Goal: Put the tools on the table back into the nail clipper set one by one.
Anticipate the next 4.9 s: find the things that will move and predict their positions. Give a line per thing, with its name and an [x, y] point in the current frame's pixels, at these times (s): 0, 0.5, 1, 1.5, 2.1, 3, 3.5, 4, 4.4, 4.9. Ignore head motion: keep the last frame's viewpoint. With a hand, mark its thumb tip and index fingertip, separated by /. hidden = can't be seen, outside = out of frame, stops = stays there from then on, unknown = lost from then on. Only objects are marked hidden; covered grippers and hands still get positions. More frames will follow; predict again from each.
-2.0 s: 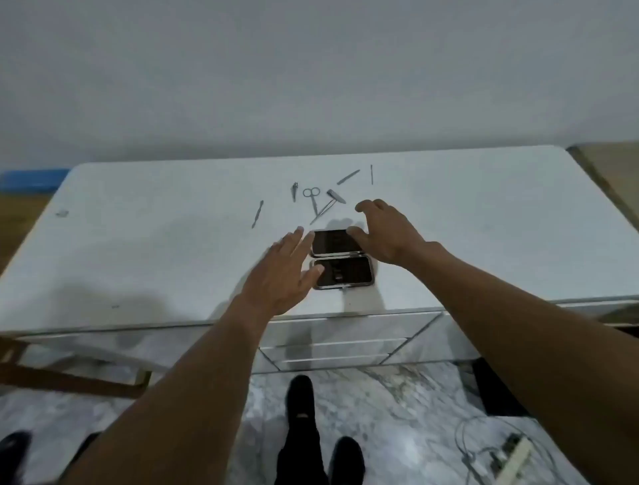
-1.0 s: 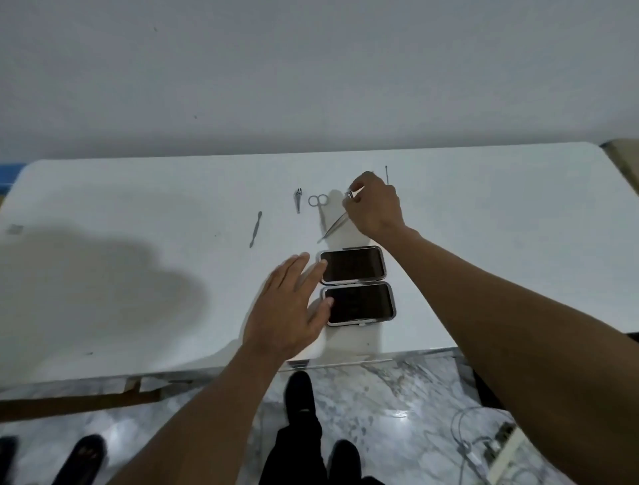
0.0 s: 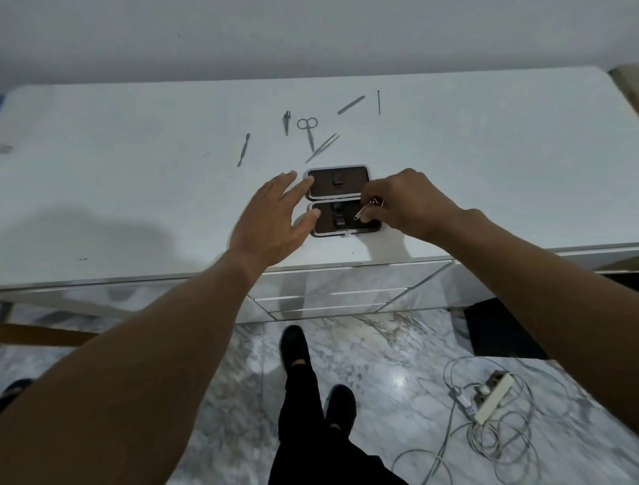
large silver nail clipper: [367, 208] [355, 218] [341, 220] stops
small slanted nail clipper: [287, 123] [287, 123] [287, 123] [287, 123] [287, 123] [284, 118] [345, 188] [358, 208] [354, 204] [340, 206]
right hand: [362, 213]/[367, 208] [355, 217]/[357, 217] [357, 219]/[349, 216] [354, 216]/[346, 218] [336, 157]/[332, 161] [300, 113]/[293, 111] [354, 193]/[349, 183] [377, 209]/[367, 205] [371, 202]/[361, 199] [363, 202]/[349, 196]

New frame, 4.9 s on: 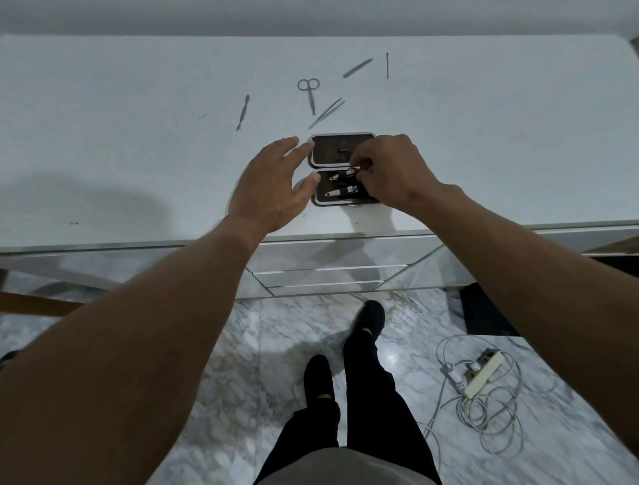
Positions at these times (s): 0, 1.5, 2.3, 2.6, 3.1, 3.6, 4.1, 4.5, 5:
small metal scissors: [310, 92] [310, 92] [313, 100] [314, 68] [365, 146] [362, 158] [377, 176] [369, 180] [353, 183]
right hand: [369, 170]/[354, 165] [336, 87]/[327, 88] [310, 81]/[309, 77] [323, 64]/[320, 49] [377, 146]/[377, 139] [384, 149]/[382, 154] [402, 164]/[401, 163] [390, 168]/[390, 163] [381, 173]/[376, 180]

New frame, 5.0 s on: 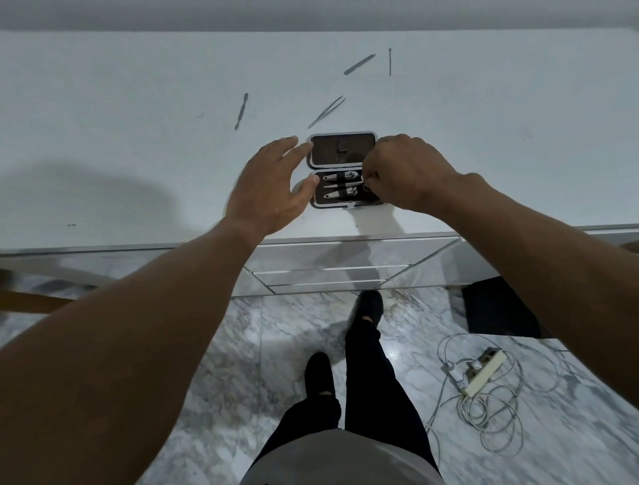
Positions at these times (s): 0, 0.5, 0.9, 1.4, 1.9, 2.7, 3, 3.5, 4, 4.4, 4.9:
metal tweezers: [327, 111] [327, 111] [327, 111] [327, 111] [327, 111] [329, 112] [356, 117] [372, 148] [347, 148] [343, 149] [340, 149]
right hand: [382, 174]/[376, 181] [375, 176]/[370, 182] [366, 180]/[364, 183] [368, 178]/[362, 182] [373, 147]/[367, 150] [344, 110]/[341, 111] [371, 113]/[367, 115] [390, 142]/[382, 143] [365, 137]/[356, 145] [360, 145]/[355, 148] [366, 143]/[356, 148]

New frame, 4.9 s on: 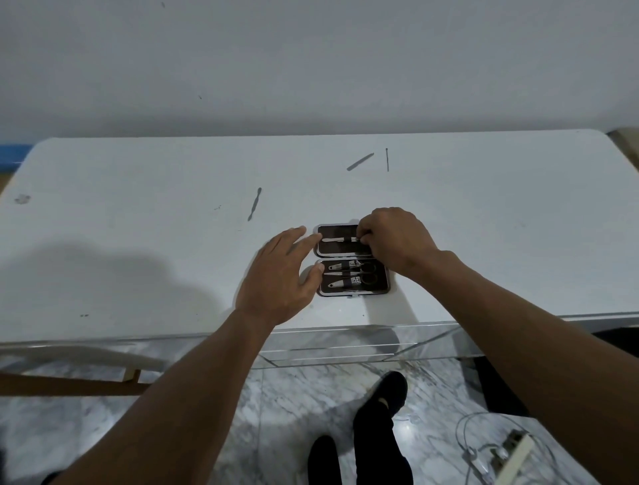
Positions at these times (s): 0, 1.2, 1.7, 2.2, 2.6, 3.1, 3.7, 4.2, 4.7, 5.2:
flat metal nail file: [360, 161] [360, 161] [356, 168] [370, 198] [375, 203] [375, 249] [370, 247] stops
right hand: [370, 234]/[360, 237] [370, 184]/[364, 174] [374, 160]/[366, 166] [391, 211]/[390, 203] [397, 211]/[383, 207] [394, 240]/[381, 241] [400, 243]/[373, 242] [390, 239]/[369, 241] [390, 240]/[370, 244] [395, 238]/[377, 242]

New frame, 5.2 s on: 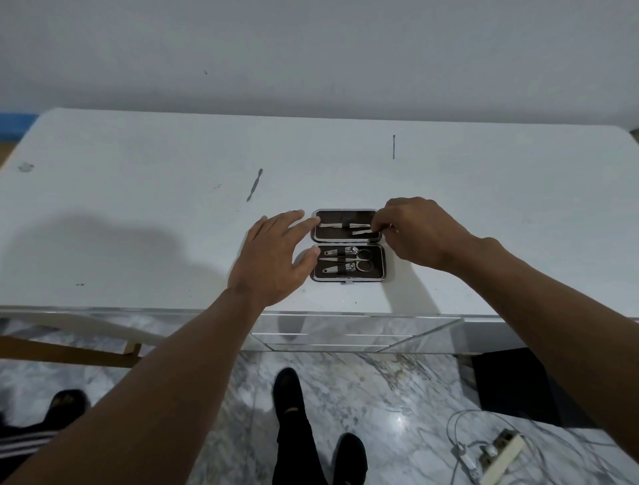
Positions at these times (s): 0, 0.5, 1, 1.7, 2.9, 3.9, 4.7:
flat metal nail file: [367, 231] [367, 235] [367, 235] [368, 232] [349, 233] [340, 233] [338, 235]
right hand: [393, 226]/[375, 230] [388, 225]/[368, 226] [387, 228]/[368, 228] [389, 225]/[370, 226] [369, 229]/[358, 230] [360, 222]/[357, 225] [307, 180]/[305, 184]

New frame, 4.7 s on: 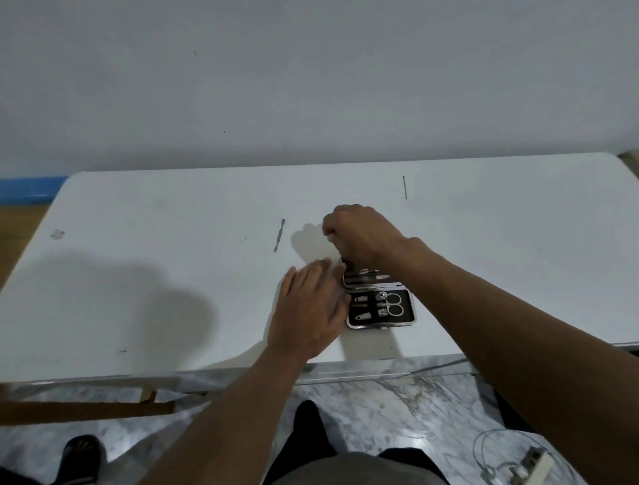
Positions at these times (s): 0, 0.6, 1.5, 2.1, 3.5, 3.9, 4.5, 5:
double-ended metal cuticle pusher: [280, 235] [279, 240] [357, 233] [365, 231] [384, 234] [403, 261] [393, 261] [375, 262]
right hand: [334, 232]/[331, 234] [295, 223]/[292, 229] [374, 231]/[380, 233] [373, 245]/[378, 232] [394, 236]/[387, 237] [410, 257]/[405, 259] [406, 255]/[386, 256] [390, 257]/[375, 259]

